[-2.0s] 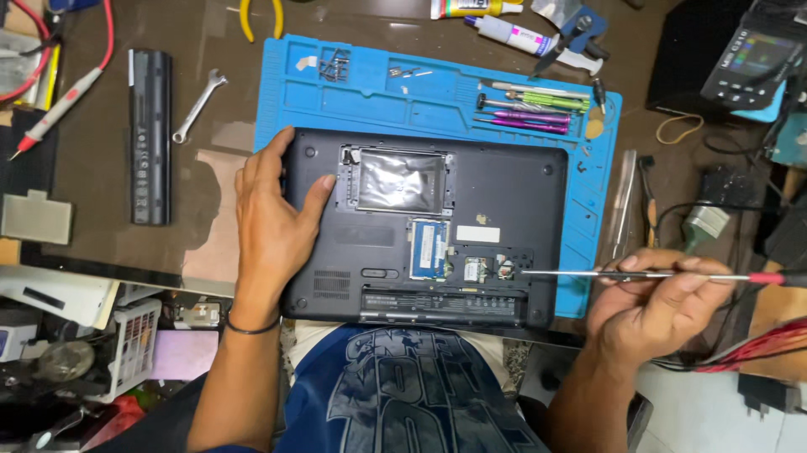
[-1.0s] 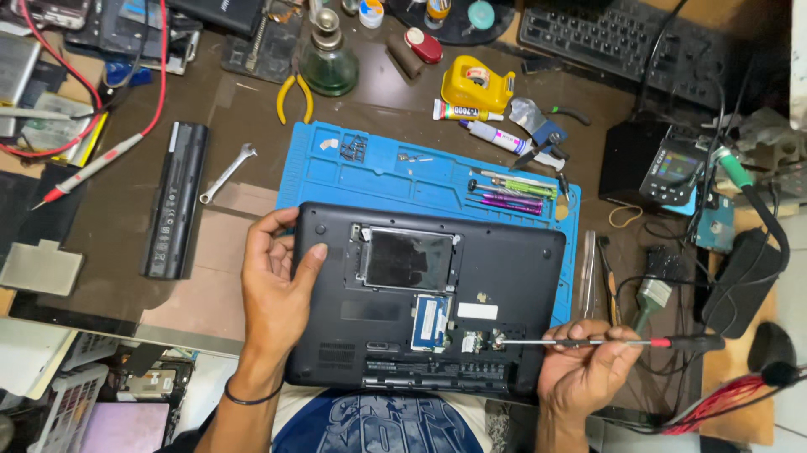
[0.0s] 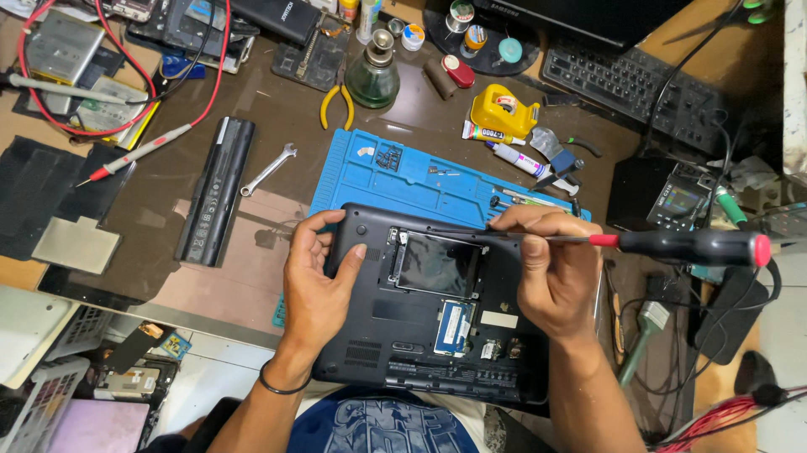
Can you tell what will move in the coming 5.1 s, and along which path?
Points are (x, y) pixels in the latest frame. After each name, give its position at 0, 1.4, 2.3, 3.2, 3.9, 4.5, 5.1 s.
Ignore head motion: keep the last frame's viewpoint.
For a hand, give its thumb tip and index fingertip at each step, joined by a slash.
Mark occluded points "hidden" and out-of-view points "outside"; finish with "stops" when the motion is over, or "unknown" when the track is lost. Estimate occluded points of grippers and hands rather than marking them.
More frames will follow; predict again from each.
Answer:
long screwdriver with black and red handle: (593, 239) (467, 184) (447, 195) (470, 193) (468, 205) (469, 194) (458, 199)
left hand: (360, 246)/(339, 211) (341, 242)/(337, 191) (457, 228)/(450, 182) (475, 196)/(484, 197) (479, 225)/(485, 181) (471, 207)/(467, 205) (438, 209)/(453, 183)
right hand: (530, 234)/(532, 231) (434, 196)/(474, 225) (421, 205)/(437, 209) (445, 207)/(451, 212) (451, 213)/(461, 215) (445, 210)/(462, 218) (432, 210)/(451, 221)

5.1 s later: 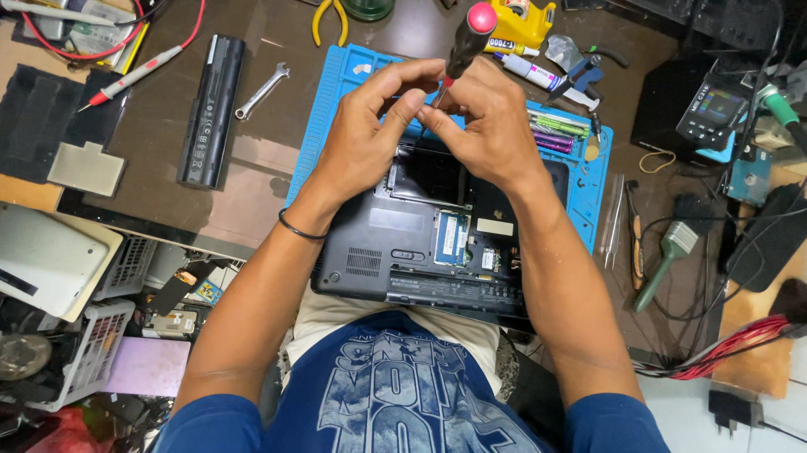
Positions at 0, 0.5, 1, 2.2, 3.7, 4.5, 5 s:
long screwdriver with black and red handle: (446, 86) (535, 49) (590, 115) (577, 149) (592, 289) (529, 332) (495, 312)
left hand: (421, 91)/(440, 67) (428, 125)/(449, 113) (495, 165)/(499, 137) (485, 146)/(483, 146) (387, 221)/(397, 216) outside/(386, 443) (355, 255)/(358, 249)
right hand: (421, 105)/(443, 117) (480, 74)/(485, 92) (522, 127)/(532, 129) (538, 140)/(531, 142) (553, 278)/(553, 271) (480, 315)/(477, 309) (445, 296)/(442, 298)

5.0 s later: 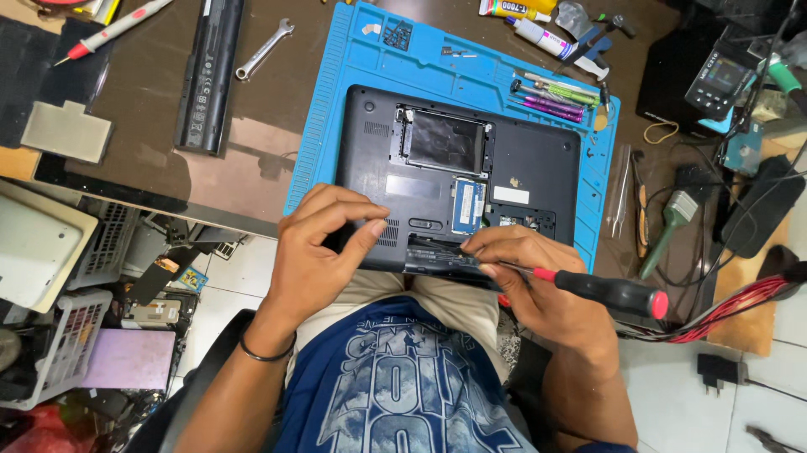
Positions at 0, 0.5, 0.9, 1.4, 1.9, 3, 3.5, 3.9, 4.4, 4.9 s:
long screwdriver with black and red handle: (535, 272) (445, 244) (462, 241) (457, 231) (466, 246) (469, 241) (476, 211) (577, 165) (543, 181) (535, 184)
left hand: (383, 220)/(386, 212) (420, 249)/(419, 219) (458, 253)/(436, 247) (452, 240)/(435, 241) (445, 241)/(435, 220) (455, 247)/(449, 244) (442, 238)/(449, 202) (482, 191)/(492, 169) (482, 158)/(490, 142) (478, 162)/(480, 155)
right hand: (481, 258)/(477, 260) (424, 242)/(442, 240) (426, 255)/(453, 241) (446, 266)/(438, 234) (501, 273)/(485, 221) (490, 279)/(515, 226) (501, 241)/(491, 192) (671, 150)/(678, 133) (594, 190)/(591, 190) (588, 192)/(580, 192)

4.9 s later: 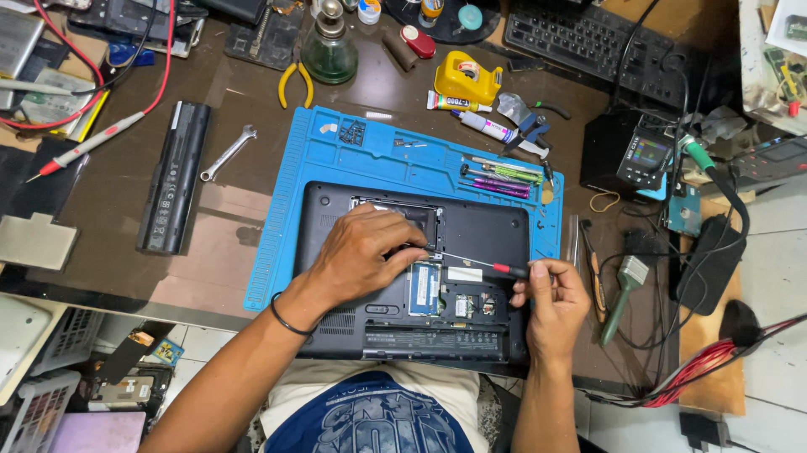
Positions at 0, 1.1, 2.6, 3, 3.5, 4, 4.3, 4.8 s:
long screwdriver with black and red handle: (485, 264) (561, 264) (575, 269) (569, 274) (602, 290) (570, 291) (561, 282) (564, 279)
left hand: (425, 252)/(426, 246) (411, 225)/(414, 220) (421, 244)/(420, 242) (430, 267)/(432, 243) (244, 216)/(216, 199) (209, 228)/(188, 201) (238, 210)/(228, 189) (76, 236)/(3, 220)
right hand: (539, 266)/(534, 264) (597, 274)/(582, 261) (562, 266)/(577, 262) (565, 270)/(566, 267) (591, 290)/(584, 277) (561, 279)/(578, 276) (563, 284)/(570, 270) (564, 284)/(572, 265)

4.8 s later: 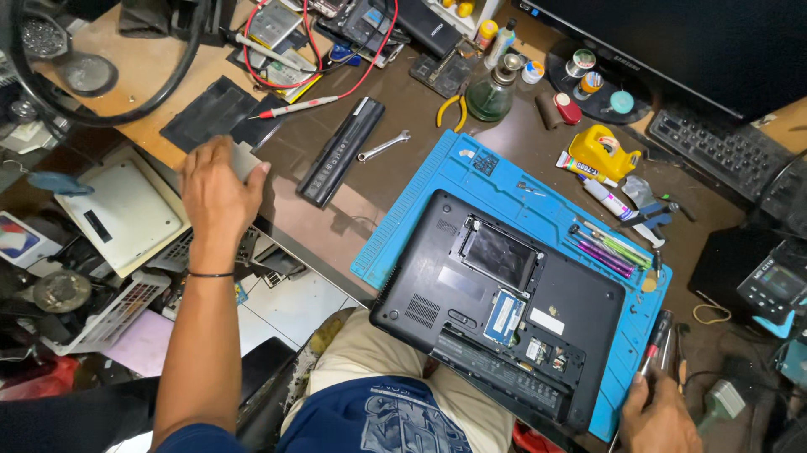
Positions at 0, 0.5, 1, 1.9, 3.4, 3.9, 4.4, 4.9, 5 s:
long screwdriver with black and red handle: (641, 375) (638, 383) (638, 379) (659, 369) stops
black cover panel with silver lining: (245, 154) (259, 190) (216, 186) (462, 277) (654, 344) (654, 348) (661, 342) stops
black rectangular vented cover panel: (208, 116) (208, 116) (208, 116) (208, 116) hidden (514, 252) (562, 319) (554, 301) (552, 298)
left hand: (263, 168)/(228, 139) (274, 212)/(254, 189) (216, 192)/(183, 175) (419, 268)/(448, 275) (268, 172)/(278, 165) (482, 276)/(509, 236) (533, 322)/(534, 258) (511, 277)/(514, 268) (508, 273)/(511, 257)
right hand: (640, 378)/(655, 364) (642, 379)/(654, 372) (641, 380)/(658, 367) (595, 359)/(641, 329) (637, 364)/(672, 351) (634, 366)/(661, 350) (571, 355)/(575, 332) (572, 332)/(582, 305) (566, 332)/(581, 302)

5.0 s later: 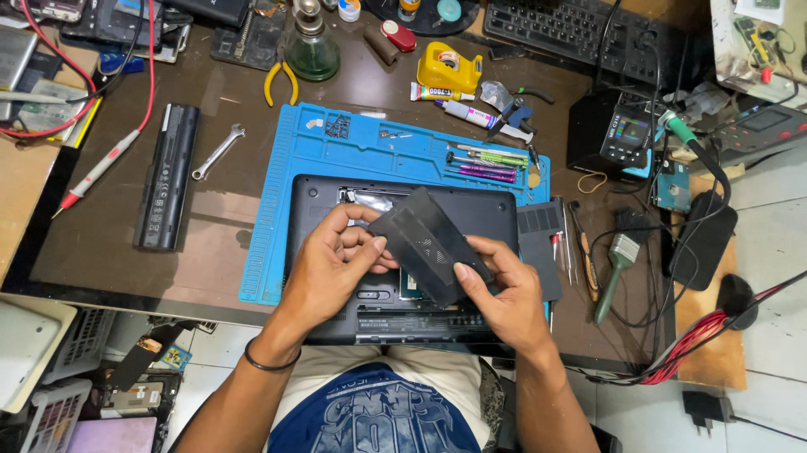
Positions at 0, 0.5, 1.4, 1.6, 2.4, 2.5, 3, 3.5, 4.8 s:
black rectangular vented cover panel: (431, 245) (453, 320) (386, 213) (385, 212) (390, 214) (390, 213) (389, 216) (389, 213) (386, 221)
left hand: (381, 241)/(381, 221) (419, 301)/(417, 289) (342, 246)/(342, 198) (347, 247)/(343, 199) (347, 247)/(343, 201) (349, 245)/(343, 201) (346, 239)/(342, 204) (340, 230)/(342, 203) (332, 228)/(282, 198)
right hand: (457, 271)/(460, 236) (419, 340)/(458, 264) (388, 244)/(385, 206) (387, 245)/(381, 207) (423, 245)/(424, 208) (423, 246)/(425, 209) (418, 242)/(422, 205) (416, 243)/(415, 208) (486, 284)/(523, 297)

